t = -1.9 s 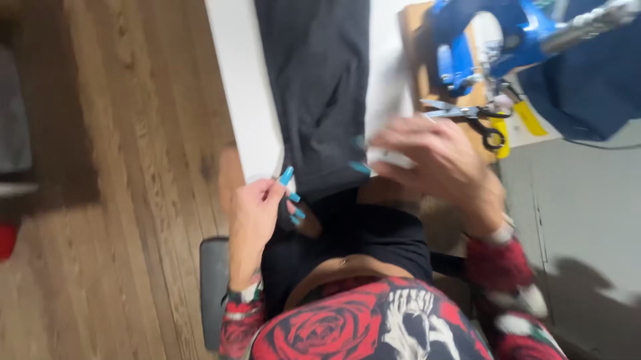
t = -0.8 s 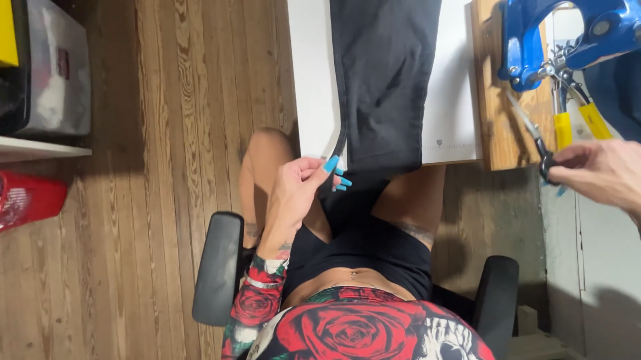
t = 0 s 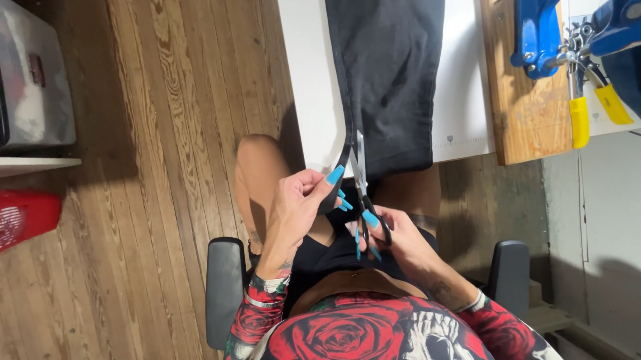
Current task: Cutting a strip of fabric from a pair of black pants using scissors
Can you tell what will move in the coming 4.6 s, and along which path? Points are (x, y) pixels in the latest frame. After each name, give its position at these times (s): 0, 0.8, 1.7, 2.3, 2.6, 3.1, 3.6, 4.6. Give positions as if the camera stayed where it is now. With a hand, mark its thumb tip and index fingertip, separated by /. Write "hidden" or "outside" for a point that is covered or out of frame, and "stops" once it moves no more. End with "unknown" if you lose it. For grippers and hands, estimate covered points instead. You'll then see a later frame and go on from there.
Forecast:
black-handled scissors: (363, 190) (351, 157) (348, 153) (344, 143) (344, 142) (345, 144) (344, 135) (343, 113)
black pants: (388, 88) (383, 80) (383, 80) (379, 77) (383, 78) (386, 79) (384, 77) (385, 70)
left hand: (335, 176)/(336, 188) (336, 187)/(335, 201) (331, 193)/(329, 209) (335, 221)/(328, 229) (332, 224)/(325, 235) (334, 226)/(325, 239) (335, 227)/(323, 243) (332, 227)/(319, 243)
right hand: (362, 216)/(359, 231) (348, 186)/(350, 201) (341, 180)/(348, 195) (341, 171)/(347, 190) (342, 169)/(347, 189) (339, 171)/(346, 189) (337, 158)/(348, 181) (342, 133)/(345, 164)

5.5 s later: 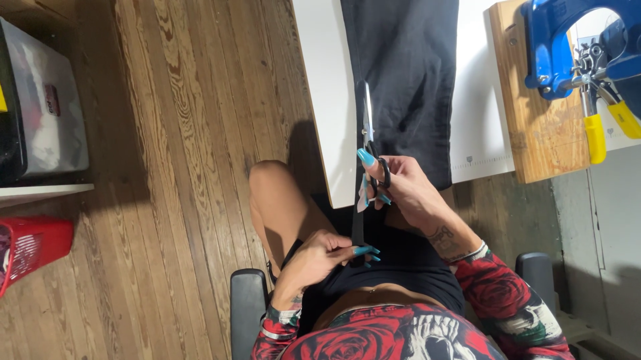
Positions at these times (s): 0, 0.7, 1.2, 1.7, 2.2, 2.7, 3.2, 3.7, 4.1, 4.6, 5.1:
black-handled scissors: (368, 138) (367, 128) (367, 121) (369, 112) (375, 107) (382, 102) (387, 94) (376, 86) (367, 79) (365, 83) (384, 121)
black pants: (404, 92) (404, 91) (404, 90) (406, 90) (409, 71) (421, 45) (422, 33) (416, 34) (408, 36) (405, 40) (412, 50)
left hand: (361, 251)/(347, 267) (362, 252)/(349, 268) (361, 253)/(346, 268) (362, 256)/(354, 269) (299, 215)/(298, 231) (380, 13)/(353, 17) outside/(361, 7) outside/(346, 19) outside/(339, 20) (347, 16)/outside (356, 57)/(363, 17)
right hand: (360, 156)/(369, 182) (356, 147)/(365, 173) (358, 138)/(366, 164) (358, 127)/(369, 156) (370, 120)/(377, 154) (371, 124)/(380, 148) (381, 117)/(392, 141) (371, 110)/(382, 130) (359, 103)/(370, 124) (358, 108)/(370, 130) (378, 148)/(398, 166)

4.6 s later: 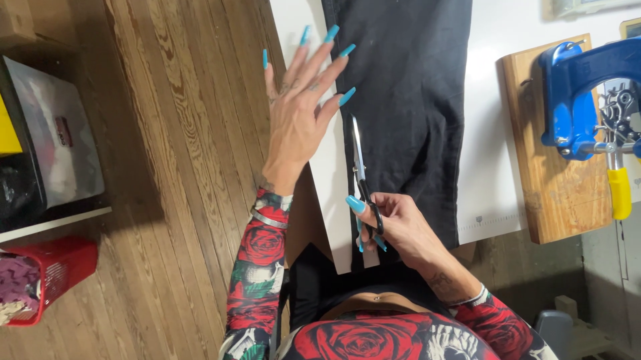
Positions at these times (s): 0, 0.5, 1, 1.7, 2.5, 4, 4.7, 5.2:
black-handled scissors: (360, 174) (382, 207) (394, 217) (403, 219) (396, 216) (404, 230) (387, 201) (388, 205)
black pants: (403, 122) (411, 133) (423, 142) (433, 143) (430, 146) (430, 151) (422, 141) (423, 140)
left hand: (339, 95)/(345, 58) (350, 138)/(356, 102) (340, 61)/(315, 70) (368, 46)/(339, 66) (372, 120)/(354, 52) (374, 205)/(357, 187) (368, 215)/(359, 201) (365, 218)/(359, 200)
right hand: (353, 203)/(367, 222) (375, 240)/(397, 256) (388, 249)/(408, 269) (393, 250)/(421, 267) (393, 247)/(406, 266) (405, 267)/(408, 280) (382, 232)/(387, 250) (380, 237)/(392, 254)

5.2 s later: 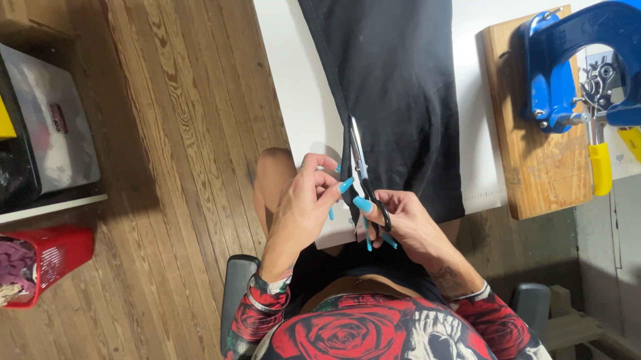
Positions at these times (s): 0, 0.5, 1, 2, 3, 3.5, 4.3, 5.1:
black-handled scissors: (362, 173) (369, 174) (357, 155) (355, 138) (346, 120) (344, 106) (335, 88) (333, 77)
black pants: (399, 110) (398, 109) (397, 104) (396, 102) (396, 92) (397, 89) (392, 80) (393, 79)
left hand: (340, 186)/(334, 170) (338, 187)/(332, 170) (338, 190)/(329, 173) (342, 195)/(331, 174) (339, 192)/(327, 172) (335, 190)/(324, 171) stops
right hand: (353, 203)/(366, 222) (368, 203)/(372, 223) (351, 182)/(360, 202) (351, 168)/(362, 184) (338, 149)/(351, 170) (337, 134)/(350, 156) (330, 116)/(343, 138) (328, 106)/(342, 129)

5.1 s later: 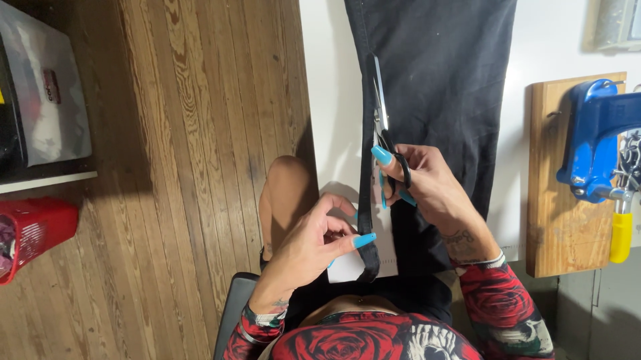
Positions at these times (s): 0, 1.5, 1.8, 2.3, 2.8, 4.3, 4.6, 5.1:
black-handled scissors: (382, 122) (455, 324) (539, 343) (528, 344) outside (453, 255) (467, 256) (524, 253)
black pants: (438, 125) (433, 148) (460, 198) (448, 228) (439, 239) (421, 93) (418, 115) (440, 159)
left hand: (360, 240)/(351, 214) (348, 96)/(333, 103) (397, 143)/(383, 128) (422, 146)/(418, 100) (401, 253)/(398, 217) outside outside (389, 177)/(348, 191)
right hand: (374, 154)/(381, 175) (450, 340)/(470, 301) (492, 318)/(513, 309) (474, 329)/(502, 329) outside (405, 242)/(411, 210) (413, 246)/(416, 217) (464, 254)/(485, 220)

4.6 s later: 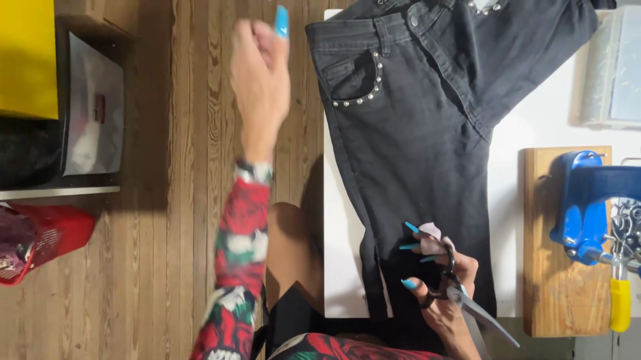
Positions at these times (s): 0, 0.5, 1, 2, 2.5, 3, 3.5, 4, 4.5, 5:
black-handled scissors: (457, 294) (510, 296) (533, 295) (505, 294) (426, 274) (445, 298) (441, 333) (382, 328) (420, 333) (392, 308)
black pants: (416, 160) (433, 200) (441, 224) (433, 224) (416, 230) (422, 226) (420, 216) (428, 229) (421, 224) (421, 227)
left hand: (270, 31)/(270, 46) (387, 211)/(350, 220) (377, 258)/(368, 267) (381, 286)/(357, 278) (332, 275)/(326, 269) (362, 193)/(314, 182) (347, 171)/(309, 169) (341, 167)/(305, 149) (359, 270)/(347, 275) (349, 278)/(333, 261)
right hand: (407, 279)/(412, 253) (454, 291)/(475, 261) (478, 283)/(483, 270) (434, 311)/(447, 283) (388, 304)/(387, 278) (408, 334)/(404, 295) outside/(402, 315) outside/(377, 283) outside (377, 344)/outside

